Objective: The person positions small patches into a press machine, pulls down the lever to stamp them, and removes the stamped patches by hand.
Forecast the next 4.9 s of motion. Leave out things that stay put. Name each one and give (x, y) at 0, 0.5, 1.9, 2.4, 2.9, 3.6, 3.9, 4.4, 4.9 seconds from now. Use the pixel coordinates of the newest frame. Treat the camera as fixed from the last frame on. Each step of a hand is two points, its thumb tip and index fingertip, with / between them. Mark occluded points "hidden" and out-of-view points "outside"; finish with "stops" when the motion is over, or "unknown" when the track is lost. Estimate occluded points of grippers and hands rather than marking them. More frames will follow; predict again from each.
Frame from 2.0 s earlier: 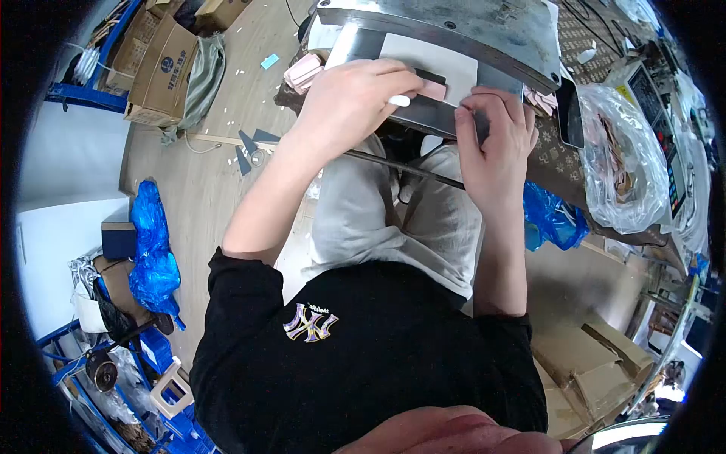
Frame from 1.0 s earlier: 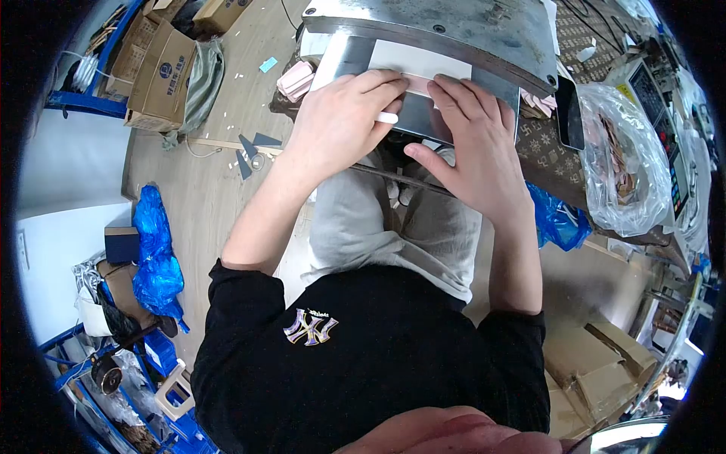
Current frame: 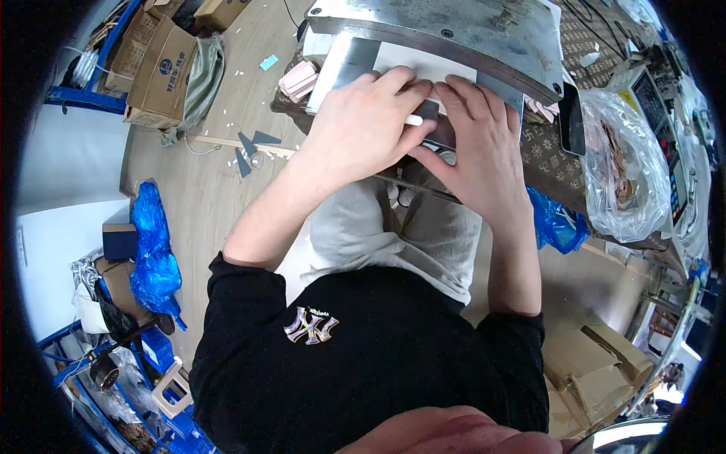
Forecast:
small pink patch: (432, 91) (433, 92) (431, 63) hidden hidden hidden hidden hidden hidden
white-handled pick tool: (414, 120) (414, 127) (397, 147) (396, 129) (395, 126) hidden hidden (321, 186) (365, 138)
sliding metal press tray with handle: (424, 103) (424, 103) (426, 78) (427, 79) (424, 86) stops
chrome press lever: hidden hidden hidden hidden hidden (705, 289) (691, 299) (711, 182) (704, 180)
left hand: (423, 125)/(423, 91) (428, 136)/(423, 86) (404, 149)/(399, 135) (409, 137)/(399, 120) (413, 143)/(401, 125) outside outside (343, 184)/(356, 151) (380, 133)/(385, 118)
right hand: (421, 147)/(443, 86) (429, 154)/(454, 99) unknown

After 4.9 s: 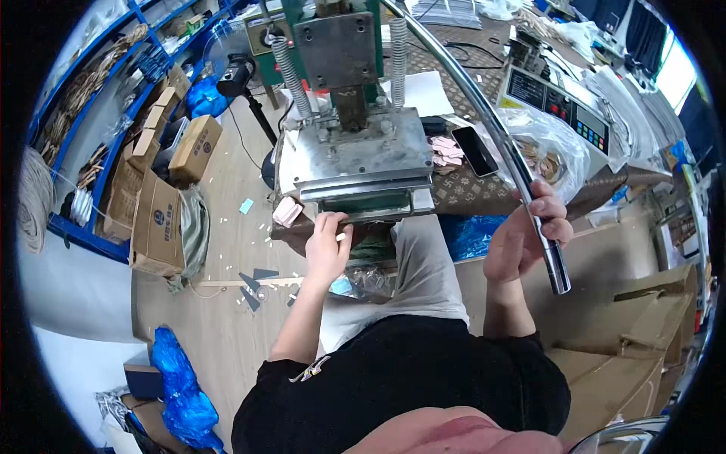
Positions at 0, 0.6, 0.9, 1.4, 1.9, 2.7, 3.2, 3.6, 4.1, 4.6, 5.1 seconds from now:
chrome press lever: (495, 127) (515, 155) (501, 154) (479, 120) (462, 119) (495, 124) (498, 140) (497, 129) (494, 134) (493, 132) (490, 130)
right hand: (516, 232)/(546, 224) (501, 245)/(539, 228) (531, 244)/(543, 220) (538, 218)/(559, 217) (532, 215)/(552, 219) (536, 223)/(554, 221) (525, 228)/(553, 222) (531, 227)/(554, 222) (524, 228)/(549, 221) stops

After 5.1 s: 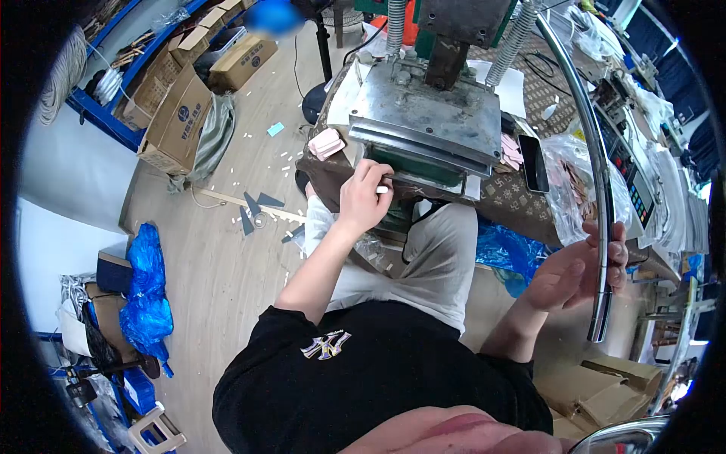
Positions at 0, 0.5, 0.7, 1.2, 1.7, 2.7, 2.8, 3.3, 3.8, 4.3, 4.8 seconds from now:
white-handled pick tool: (382, 190) (382, 189) (382, 189) (383, 189) (383, 190) (384, 193) (383, 192) (382, 189) (375, 201) (358, 270) (388, 192)
chrome press lever: (594, 153) (596, 155) (596, 155) (597, 154) (594, 144) (595, 146) (595, 150) (601, 184) (603, 199) (602, 205) (605, 172)
right hand: (582, 265)/(611, 267) (581, 263)/(613, 269) (582, 263)/(613, 269) (583, 263)/(612, 267) (585, 265)/(612, 266) (604, 265)/(620, 264) (601, 264)/(618, 264) (578, 270)/(618, 267) (569, 279)/(618, 269) (579, 270)/(614, 269) (588, 284)/(600, 264)

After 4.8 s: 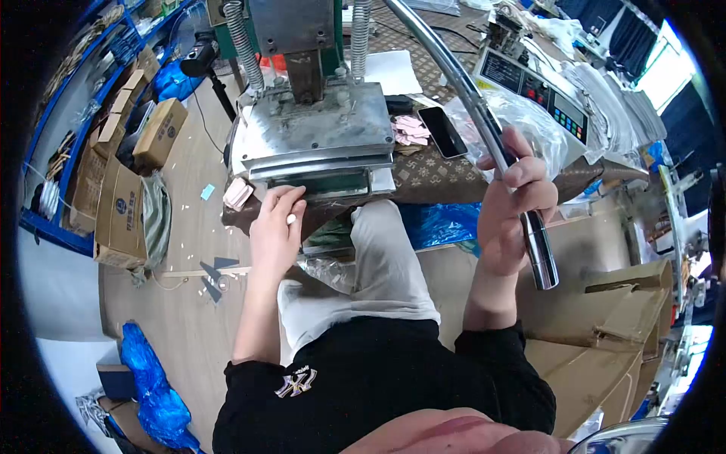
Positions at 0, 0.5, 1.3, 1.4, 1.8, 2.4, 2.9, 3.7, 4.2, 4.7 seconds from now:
white-handled pick tool: (292, 219) (303, 220) (302, 219) (302, 219) (302, 218) (303, 217) (303, 218) (303, 217) (303, 216) (302, 249)
chrome press lever: (474, 104) (469, 91) (465, 91) (467, 95) (468, 103) (467, 107) (470, 104) (484, 100) hidden hidden
left hand: (304, 203)/(303, 192) (310, 207)/(306, 198) (310, 206)/(306, 197) (310, 206)/(306, 198) (312, 206)/(305, 197) (311, 206)/(305, 199) (312, 205)/(306, 198) (312, 206)/(306, 198) (313, 206)/(306, 199) (313, 239)/(305, 224)
right hand: (504, 232)/(515, 203) (502, 231)/(514, 210) (519, 240)/(517, 209) (526, 245)/(517, 208) (522, 240)/(517, 199) (528, 241)/(519, 194) (535, 241)/(528, 189) (554, 233)/(547, 185) (651, 132)/(622, 21) (603, 62)/outside

